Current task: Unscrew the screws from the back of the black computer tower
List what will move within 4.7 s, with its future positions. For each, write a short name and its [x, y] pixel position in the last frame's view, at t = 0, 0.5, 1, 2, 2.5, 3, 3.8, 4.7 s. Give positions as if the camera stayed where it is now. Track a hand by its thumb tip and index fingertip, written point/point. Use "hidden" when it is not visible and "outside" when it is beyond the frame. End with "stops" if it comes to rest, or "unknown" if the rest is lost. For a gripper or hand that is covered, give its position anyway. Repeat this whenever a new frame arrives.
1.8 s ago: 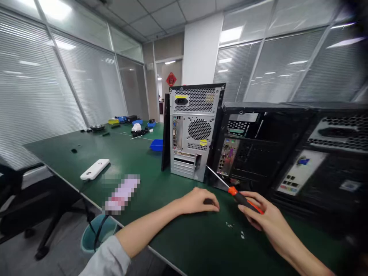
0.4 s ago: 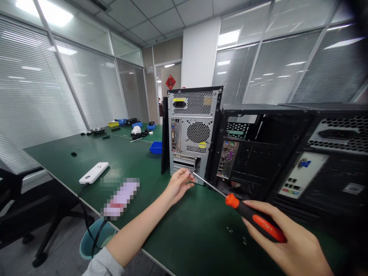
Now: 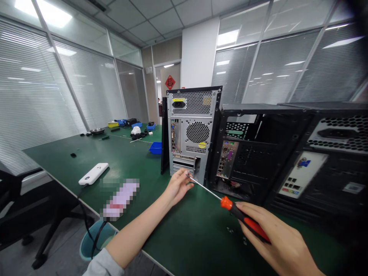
orange and black screwdriver: [231, 207] [232, 204] [232, 204] [232, 202] [225, 189] [221, 185] [235, 184] [198, 136]
small silver screw: [189, 176] [190, 173] [190, 173] [189, 173] [185, 163] [176, 157] [189, 157] hidden
left hand: [189, 172]/[186, 174] [189, 173]/[187, 174] [190, 172]/[187, 175] [190, 172]/[186, 176] [183, 158]/[187, 164] [160, 127]/[162, 121] [164, 126]/[167, 120] [165, 123]/[166, 113]
right hand: [244, 221]/[238, 207] [246, 220]/[238, 205] [246, 218]/[236, 205] [250, 220]/[251, 212] [242, 216]/[250, 199] [235, 212]/[248, 195] [251, 206]/[271, 193] [204, 154]/[213, 138]

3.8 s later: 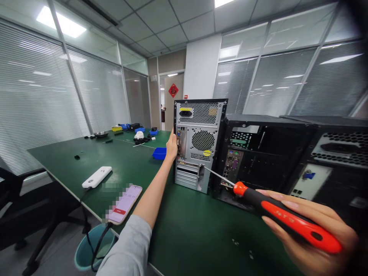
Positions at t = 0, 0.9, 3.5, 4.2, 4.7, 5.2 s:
orange and black screwdriver: [247, 193] [215, 148] [164, 119] [164, 120] stops
right hand: [263, 215]/[284, 203] [219, 164]/[232, 151] [156, 125]/[143, 118] [155, 125]/[144, 122] [153, 124]/[146, 124] [158, 119]/[156, 118]

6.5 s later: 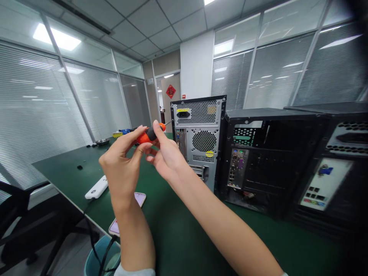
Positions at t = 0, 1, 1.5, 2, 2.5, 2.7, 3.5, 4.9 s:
left hand: [148, 142]/[143, 127] [148, 142]/[147, 121] [147, 143]/[144, 122] [146, 135]/[135, 134] [154, 133]/[140, 138] [154, 133]/[139, 137] [150, 138]/[138, 128] [144, 144]/[145, 124]
right hand: [150, 119]/[148, 134] [155, 124]/[152, 129] [155, 128]/[156, 128] [154, 132]/[151, 126] [151, 133]/[147, 126] [153, 133]/[148, 126] [159, 123]/[153, 132] [151, 120]/[150, 136]

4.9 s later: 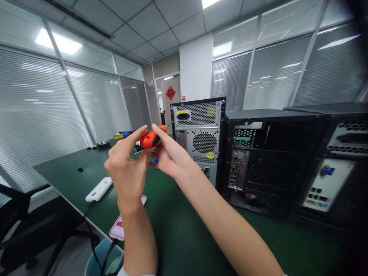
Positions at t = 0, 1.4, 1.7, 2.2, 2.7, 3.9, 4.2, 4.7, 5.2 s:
left hand: [144, 147]/[145, 127] [154, 139]/[144, 139] [153, 138]/[142, 136] [149, 142]/[143, 130] [147, 144]/[144, 131] [144, 148]/[144, 126] [145, 146]/[144, 124] [151, 138]/[135, 131] [154, 137]/[136, 139]
right hand: [151, 123]/[150, 139] [171, 129]/[162, 140] [170, 136]/[164, 142] [163, 132]/[156, 140] [157, 128]/[153, 141] [151, 124]/[152, 135] [151, 123]/[151, 132] [151, 124]/[151, 131] [151, 129]/[150, 135]

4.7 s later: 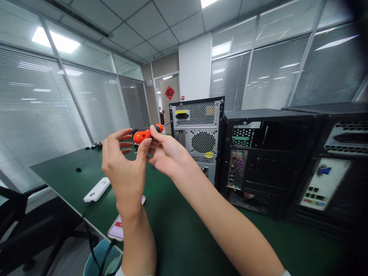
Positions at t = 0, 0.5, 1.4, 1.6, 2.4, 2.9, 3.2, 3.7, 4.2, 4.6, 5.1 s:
left hand: [149, 138]/[132, 131] [151, 138]/[134, 139] [150, 137]/[136, 138] [150, 139]/[137, 136] [148, 145]/[143, 132] [148, 148]/[149, 134] [146, 150]/[149, 133] [143, 150]/[150, 132] [148, 147]/[153, 133] [154, 141]/[138, 128] [156, 140]/[138, 140]
right hand: [149, 124]/[148, 132] [148, 129]/[148, 135] [149, 132]/[150, 137] [151, 130]/[151, 135] [154, 125]/[147, 138] [152, 126]/[152, 138] [153, 128]/[153, 136] [154, 128]/[153, 136] [155, 129]/[155, 135] [155, 131]/[153, 134] [153, 135]/[154, 137]

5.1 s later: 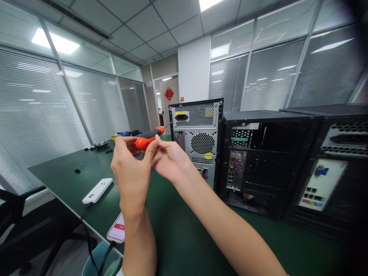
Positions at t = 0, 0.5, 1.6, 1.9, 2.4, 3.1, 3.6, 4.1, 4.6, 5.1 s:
left hand: [156, 141]/[139, 141] [154, 139]/[140, 141] [148, 144]/[139, 133] [147, 147]/[143, 132] [145, 150]/[147, 132] [146, 149]/[149, 132] [144, 151]/[153, 131] [143, 151]/[151, 126] [146, 148]/[135, 131] [156, 144]/[138, 143]
right hand: [153, 136]/[155, 138] [153, 137]/[153, 137] [155, 133]/[152, 142] [156, 129]/[153, 142] [153, 123]/[151, 142] [152, 130]/[153, 141] [154, 130]/[155, 138] [156, 132]/[154, 136] [157, 134]/[153, 134] [154, 136]/[151, 135]

